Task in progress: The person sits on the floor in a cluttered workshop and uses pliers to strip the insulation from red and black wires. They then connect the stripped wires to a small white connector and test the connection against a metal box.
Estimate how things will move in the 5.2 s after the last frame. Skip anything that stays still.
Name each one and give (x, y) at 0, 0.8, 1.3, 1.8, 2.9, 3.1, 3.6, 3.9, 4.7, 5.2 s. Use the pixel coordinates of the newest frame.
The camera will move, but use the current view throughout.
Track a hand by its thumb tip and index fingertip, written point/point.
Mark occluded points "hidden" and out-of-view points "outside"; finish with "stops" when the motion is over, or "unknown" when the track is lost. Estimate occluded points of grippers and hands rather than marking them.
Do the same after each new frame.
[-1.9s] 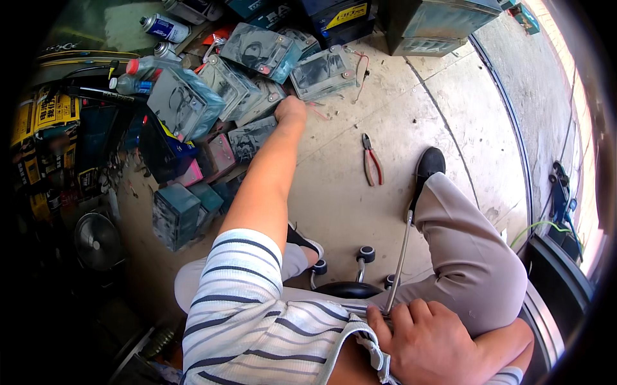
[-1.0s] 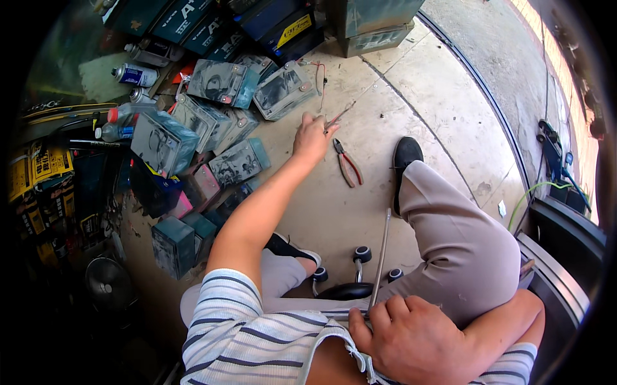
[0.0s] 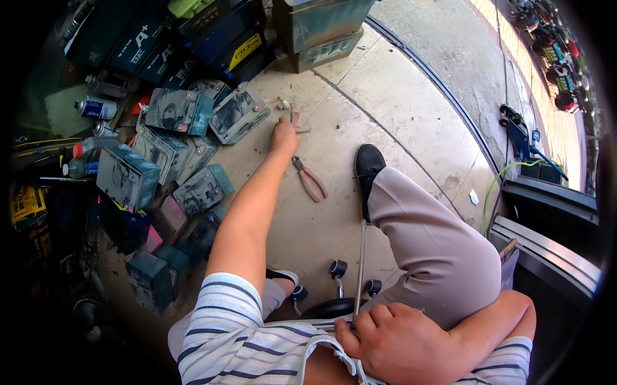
bundle of red and black wires: (292, 117) (279, 230) (235, 338) (262, 371) outside outside (200, 356) (198, 361) (177, 335) (177, 329)
metal T-handle socket wrench: (361, 271) (350, 315) (281, 313) (253, 352) (204, 350) (200, 353) (205, 368) (202, 362) (187, 329) (187, 325)
left hand: (295, 132)/(284, 125) (289, 231)/(286, 235) (243, 338)/(246, 335) (274, 374)/(271, 370) outside outside (206, 362)/(202, 358) (206, 369)/(203, 368) (184, 344)/(183, 344) (185, 341)/(182, 342)
right hand: (368, 343)/(355, 322) (322, 346)/(320, 340) (307, 309)/(310, 297) (240, 358)/(250, 345) (208, 355)/(208, 346) (209, 354)/(209, 346) (213, 368)/(210, 362) (231, 282)/(240, 276) (324, 201)/(331, 188) (325, 206)/(333, 202)

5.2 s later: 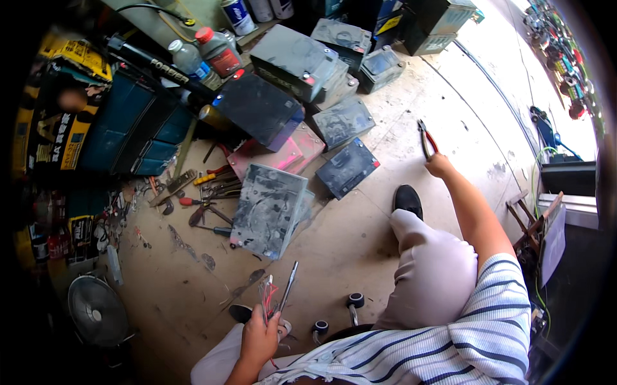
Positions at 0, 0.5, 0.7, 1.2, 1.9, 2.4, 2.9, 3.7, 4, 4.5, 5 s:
red-handled pliers: (426, 140) (429, 170) (424, 169) (420, 205) (471, 213) (154, 358) (163, 378) (158, 324) (164, 338) (172, 355) (175, 352)
bundle of red and black wires: (268, 296) (260, 299) (254, 301) (253, 304) (222, 306) (147, 261) (165, 264) (168, 336) (161, 336) (184, 335) (175, 320)
metal T-handle socket wrench: (287, 289) (279, 290) (271, 290) (268, 294) (228, 299) (149, 250) (142, 279) (135, 341) stops
left hand: (279, 315)/(270, 317) (270, 313)/(263, 308) (263, 312)/(258, 307) (263, 317)/(255, 312) (224, 307)/(218, 304) (156, 265)/(154, 263) (171, 269)/(169, 261) (174, 348)/(182, 345) (158, 344)/(169, 349) (159, 320)/(175, 314) (152, 310)/(171, 312)
right hand: (429, 166)/(432, 165) (427, 193)/(430, 190) (424, 192)/(424, 189) (418, 221)/(418, 218) (461, 207)/(455, 201) (175, 359)/(196, 350) (161, 352)/(184, 347) (165, 320)/(161, 297) (179, 334)/(177, 309) (192, 347)/(193, 331) (191, 339)/(198, 326)

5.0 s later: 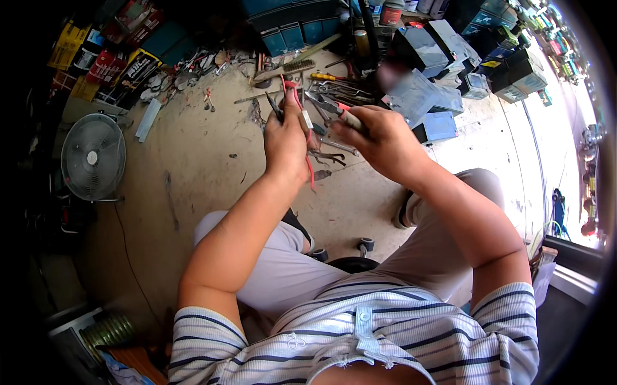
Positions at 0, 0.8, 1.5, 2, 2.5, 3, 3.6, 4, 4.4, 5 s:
red-handled pliers: (342, 114) (342, 132) (344, 133) (342, 133) (342, 138) (346, 141) (352, 145) (352, 146) (358, 127) (371, 99)
bundle of red and black wires: (303, 120) (292, 100) (298, 100) (298, 100) (301, 103) (310, 107) (320, 111) (321, 126) (318, 121) (325, 127)
left hand: (292, 93)/(302, 111) (304, 90)/(302, 98) (312, 96)/(306, 100) (310, 98)/(304, 103) (312, 104)/(302, 101) (319, 113)/(311, 106) (329, 119)/(322, 115) (334, 128)/(323, 137) (331, 120)/(322, 131) (327, 115)/(331, 132)
right hand: (339, 129)/(347, 125) (342, 150)/(357, 143) (345, 151)/(358, 135) (347, 147)/(359, 135) (348, 152)/(362, 138) (346, 153)/(364, 145) (349, 154)/(362, 151) (363, 151)/(368, 147) (340, 142)/(356, 151) (350, 121)/(355, 121)

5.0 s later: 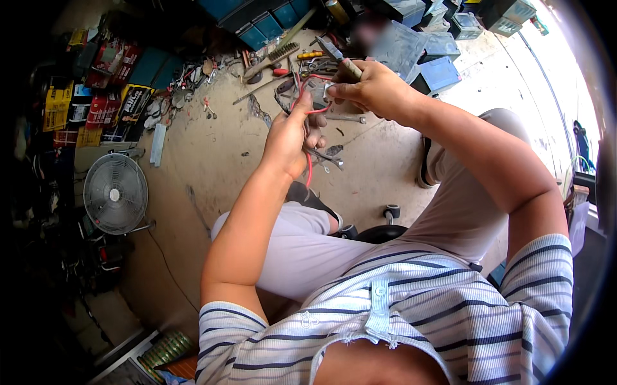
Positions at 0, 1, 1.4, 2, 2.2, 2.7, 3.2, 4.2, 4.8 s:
red-handled pliers: (344, 63) (346, 64) (344, 111) (347, 113) (348, 110) (349, 111) (350, 110) (349, 107) (346, 106)
bundle of red and black wires: (307, 104) (281, 100) (281, 90) (291, 94) (293, 92) (296, 96) (294, 95) (292, 93) (274, 90)
left hand: (305, 92)/(315, 107) (291, 90)/(291, 107) (296, 94)/(295, 100) (306, 103)/(304, 96) (305, 103)/(302, 93) (304, 104)/(300, 97) (302, 105)/(299, 91) (300, 102)/(296, 97) (278, 91)/(286, 106)
right hand: (328, 91)/(336, 90) (332, 86)/(335, 91) (333, 124)/(336, 128) (336, 125)/(335, 140) (337, 124)/(335, 139) (335, 123)/(341, 138) (336, 124)/(338, 137) (334, 117)/(341, 132) (331, 118)/(367, 144)

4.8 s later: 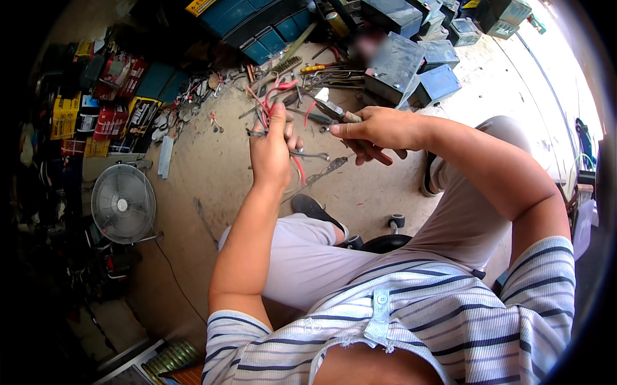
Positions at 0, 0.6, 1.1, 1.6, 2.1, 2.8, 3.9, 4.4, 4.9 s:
red-handled pliers: (347, 119) (338, 136) (336, 140) (346, 149) (343, 134) (344, 95) (351, 101) (353, 85) (365, 66)
bundle of red and black wires: (278, 106) (286, 100) (288, 97) (302, 102) (296, 120) (318, 133) (304, 128) (321, 128) (323, 123)
left hand: (281, 106)/(289, 121) (291, 93)/(306, 98) (296, 94)/(306, 103) (307, 104)/(313, 115) (296, 107)/(310, 125) (311, 103)/(328, 112) (291, 93)/(303, 98) (334, 122)/(333, 108) (327, 107)/(333, 107)
right hand: (333, 131)/(368, 155) (326, 146)/(356, 167) (328, 162)/(358, 174) (348, 172)/(356, 171) (339, 152)/(345, 138) (329, 125)/(326, 113) (340, 129)/(343, 122) (333, 109)/(334, 104) (339, 85)/(343, 88)

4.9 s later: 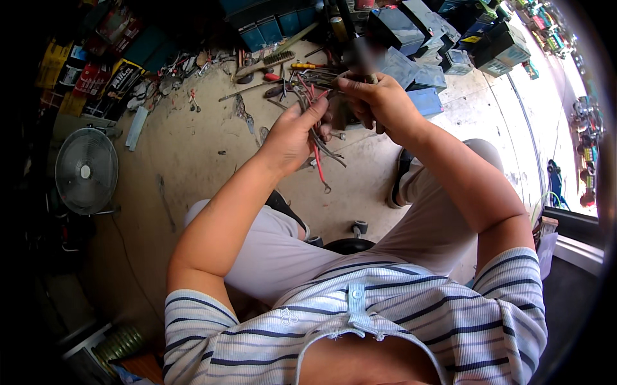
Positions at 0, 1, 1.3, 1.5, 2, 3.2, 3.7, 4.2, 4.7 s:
red-handled pliers: (367, 71) (364, 79) (351, 77) (347, 79) (361, 71) (352, 91) (347, 93) (336, 124) (347, 140)
bundle of red and black wires: (314, 116) (304, 105) (304, 103) (308, 99) (285, 112) (301, 105) (309, 106) (318, 150) (328, 155)
left hand: (323, 101)/(327, 103) (311, 100)/(315, 102) (317, 102)/(318, 104) (322, 101)/(321, 103) (290, 99)/(292, 105) (311, 113)/(309, 113) (318, 119)/(318, 112) (335, 134)/(339, 137) (342, 149)/(348, 149)
right hand: (339, 83)/(341, 87) (343, 84)/(346, 92) (343, 90)/(351, 90) (340, 86)/(351, 83) (340, 82)/(339, 81) (342, 105)/(348, 103) (336, 112)/(335, 103) (342, 135)/(336, 115) (354, 151)/(341, 129)

